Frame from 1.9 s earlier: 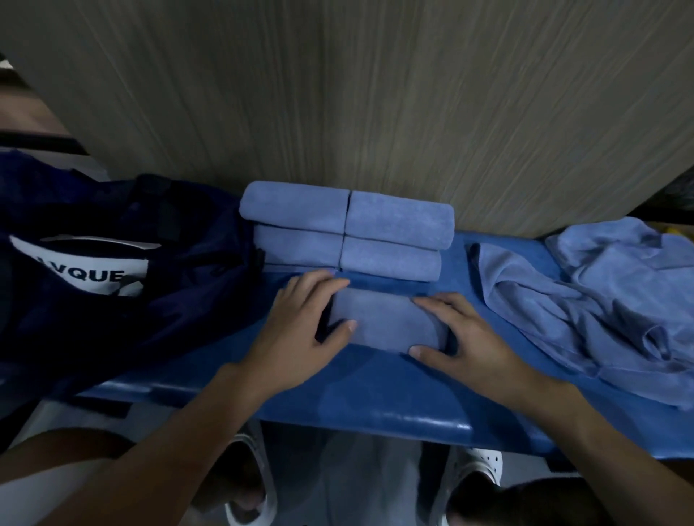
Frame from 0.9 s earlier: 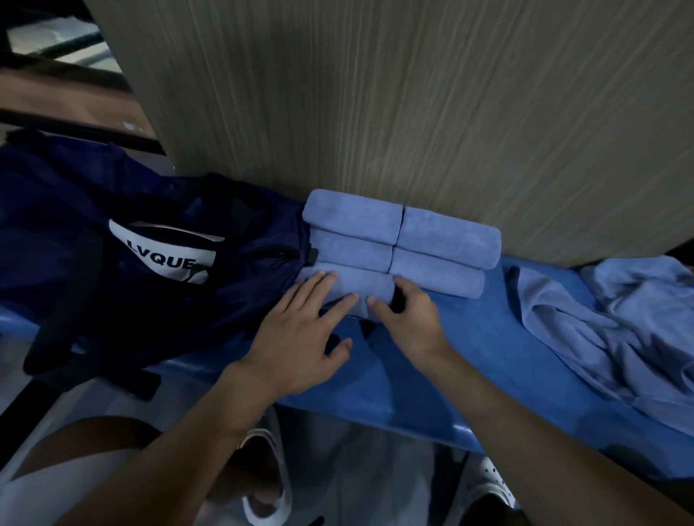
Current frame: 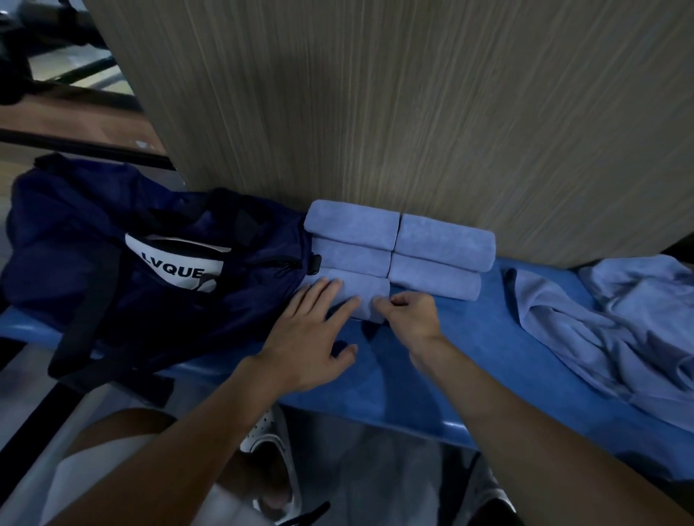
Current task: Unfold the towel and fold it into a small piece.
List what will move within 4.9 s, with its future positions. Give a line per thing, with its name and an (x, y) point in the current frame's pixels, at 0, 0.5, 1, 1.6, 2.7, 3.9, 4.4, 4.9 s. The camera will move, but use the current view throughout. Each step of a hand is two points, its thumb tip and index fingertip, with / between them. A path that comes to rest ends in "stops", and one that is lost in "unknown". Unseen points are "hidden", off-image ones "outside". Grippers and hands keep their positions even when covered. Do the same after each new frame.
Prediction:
blue microfiber towel: (599, 345) (599, 345) (557, 349) (596, 340) (629, 336) (575, 282) (580, 283) (616, 293)
left hand: (354, 344)/(356, 294) (528, 297)/(513, 275) (550, 307)/(540, 289) (592, 243)/(595, 240) (634, 225)/(633, 216) (595, 37)/(599, 36) (591, 72)/(605, 65) (560, 84)/(569, 68)
right hand: (373, 296)/(381, 310) (559, 307)/(564, 317) (672, 370)/outside outside outside outside outside outside

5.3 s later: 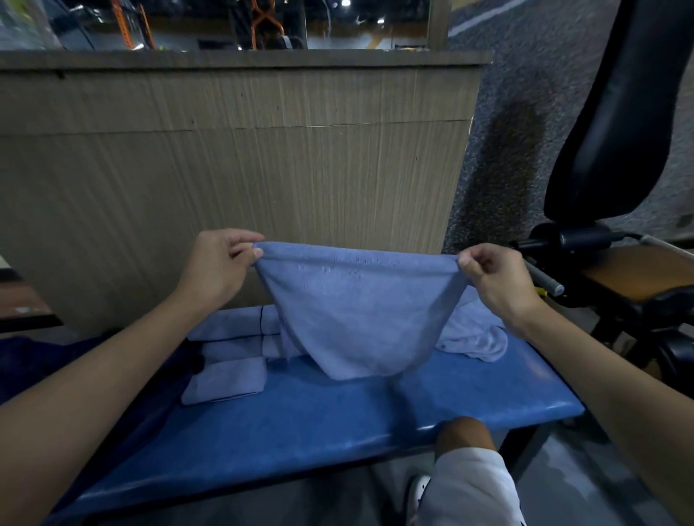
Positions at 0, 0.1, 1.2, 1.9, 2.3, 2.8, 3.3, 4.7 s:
blue microfiber towel: (360, 309) (359, 313) (349, 359) (346, 410) (346, 410) (346, 410) (347, 412) (351, 414)
left hand: (257, 246)/(264, 235) (252, 247)/(260, 242) (258, 345)/(259, 346) (273, 401)/(280, 409) (283, 409)/(286, 415) (298, 374)/(297, 362) (297, 378)/(298, 373) (297, 390)/(289, 388)
right hand: (461, 258)/(457, 267) (460, 255)/(456, 264) (436, 332)/(438, 348) (414, 385)/(414, 403) (393, 386)/(401, 403) (390, 362)/(391, 347) (383, 361)/(395, 369) (402, 362)/(403, 361)

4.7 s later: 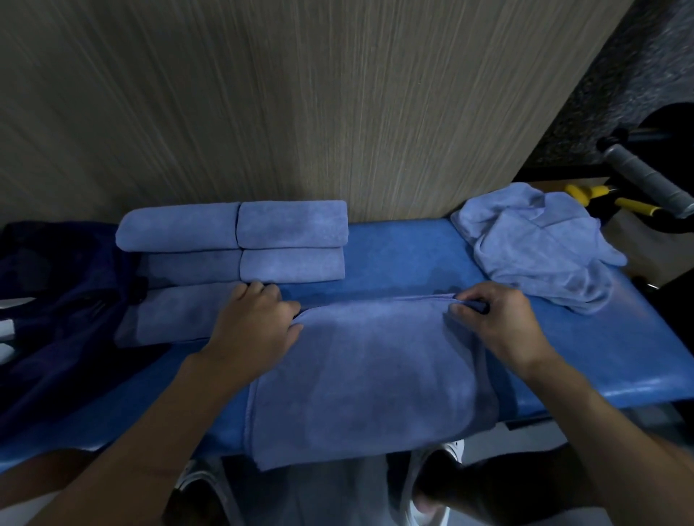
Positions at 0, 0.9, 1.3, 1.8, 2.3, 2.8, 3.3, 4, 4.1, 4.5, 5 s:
blue microfiber towel: (371, 377) (423, 377) (428, 381) (424, 375) (404, 379) (597, 318) hidden hidden hidden hidden hidden
left hand: (292, 330)/(281, 328) (346, 349)/(319, 351) (339, 339)/(322, 345) (345, 314)/(338, 315) (292, 262)/(287, 268) (213, 111)/(203, 109) unknown
right hand: (452, 306)/(455, 305) (511, 309)/(506, 305) (514, 311)/(510, 308) (507, 302)/(515, 306) (544, 285)/(546, 279) outside outside outside unknown

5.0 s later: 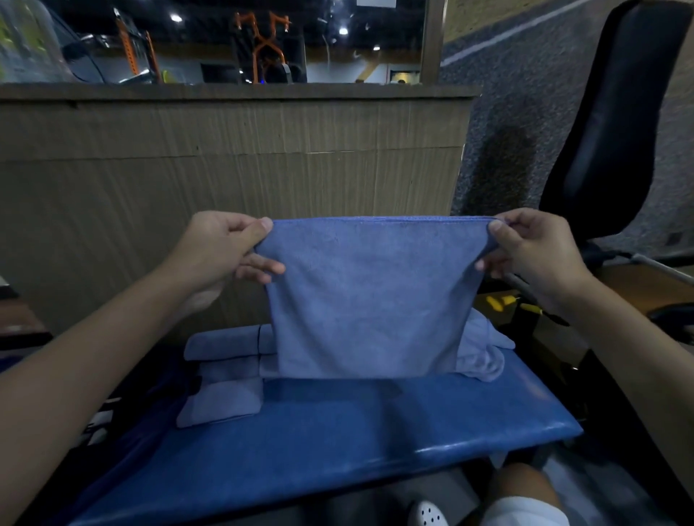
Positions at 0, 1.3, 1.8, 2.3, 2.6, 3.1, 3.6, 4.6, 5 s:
blue microfiber towel: (374, 296) (360, 449) (361, 435) (360, 430) (359, 426) (361, 425) (361, 422) (361, 417) (360, 416)
left hand: (271, 220)/(276, 236) (267, 489)/(271, 490) (287, 404)/(285, 411) (289, 391)/(288, 404) (287, 391)/(285, 405) (288, 390)/(286, 404) (347, 431)/(355, 408) (339, 436)/(334, 407) (342, 426)/(331, 411)
right hand: (492, 221)/(487, 230) (465, 475)/(466, 485) (441, 405)/(441, 415) (426, 390)/(427, 396) (426, 386)/(425, 390) (422, 385)/(424, 393) (373, 411)/(374, 394) (383, 399)/(396, 381) (400, 378)/(420, 364)

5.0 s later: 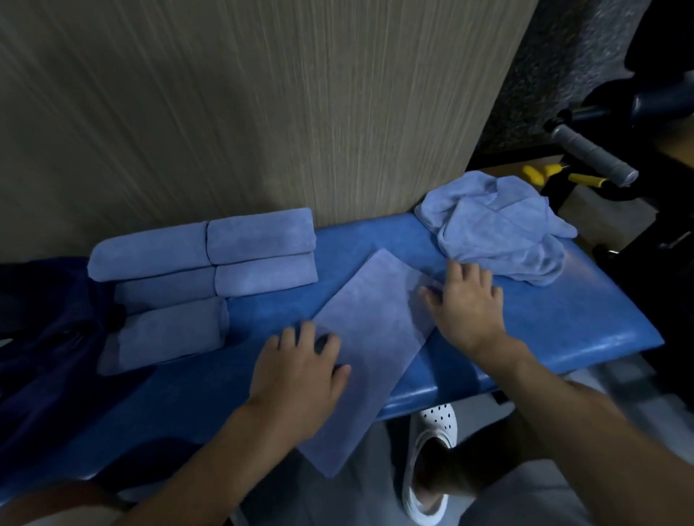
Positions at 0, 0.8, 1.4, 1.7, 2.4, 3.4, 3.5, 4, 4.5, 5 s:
blue microfiber towel: (367, 342) (373, 359) (393, 348) (394, 345) (397, 342) (393, 359) (395, 358) (394, 360) (402, 322) (404, 339)
left hand: (342, 363)/(325, 338) (364, 309)/(349, 279) (387, 269)/(367, 272) (384, 274)/(368, 271) (374, 266)/(376, 254) (349, 298)/(371, 295) (348, 296)/(371, 298) (389, 299)/(378, 267) (372, 277)/(379, 262) (379, 305)/(377, 306)
right hand: (422, 289)/(449, 267) (393, 293)/(423, 266) (423, 283)/(455, 293) (427, 279)/(443, 285) (436, 275)/(434, 262) (455, 316)/(443, 310) (456, 310)/(441, 312) (427, 310)/(432, 278) (432, 288)/(439, 271) (433, 303)/(441, 311)

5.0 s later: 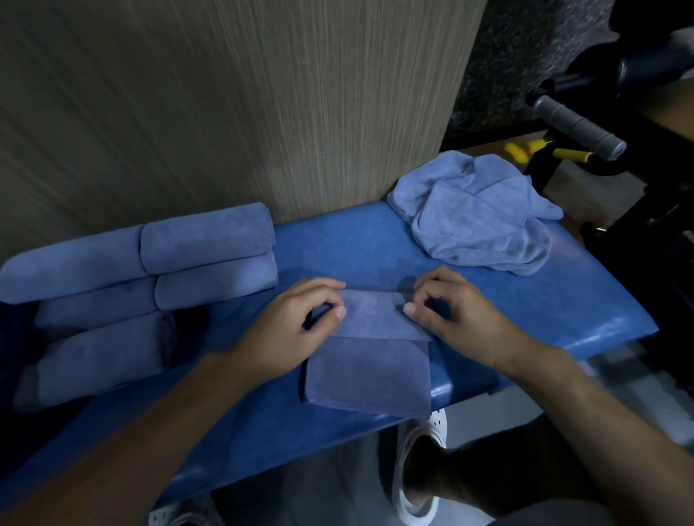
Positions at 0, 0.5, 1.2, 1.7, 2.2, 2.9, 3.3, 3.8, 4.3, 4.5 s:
blue microfiber towel: (370, 349) (371, 345) (370, 342) (362, 349) (210, 330) (156, 346) (153, 349) (208, 302) stops
left hand: (343, 311)/(342, 311) (344, 310)/(343, 283) (341, 324)/(345, 323) (342, 348)/(330, 295) (223, 327)/(194, 296) (164, 350)/(147, 306) (160, 347)/(153, 303) (241, 259)/(241, 253) (435, 207)/(413, 212) (421, 222)/(406, 232)
right hand: (402, 306)/(413, 314) (398, 321)/(400, 294) (397, 321)/(408, 315) (393, 342)/(409, 326) (289, 304)/(295, 307) (257, 303)/(290, 328) (249, 307)/(273, 319) (343, 262)/(355, 291) (472, 204)/(477, 195) (463, 202)/(467, 176)

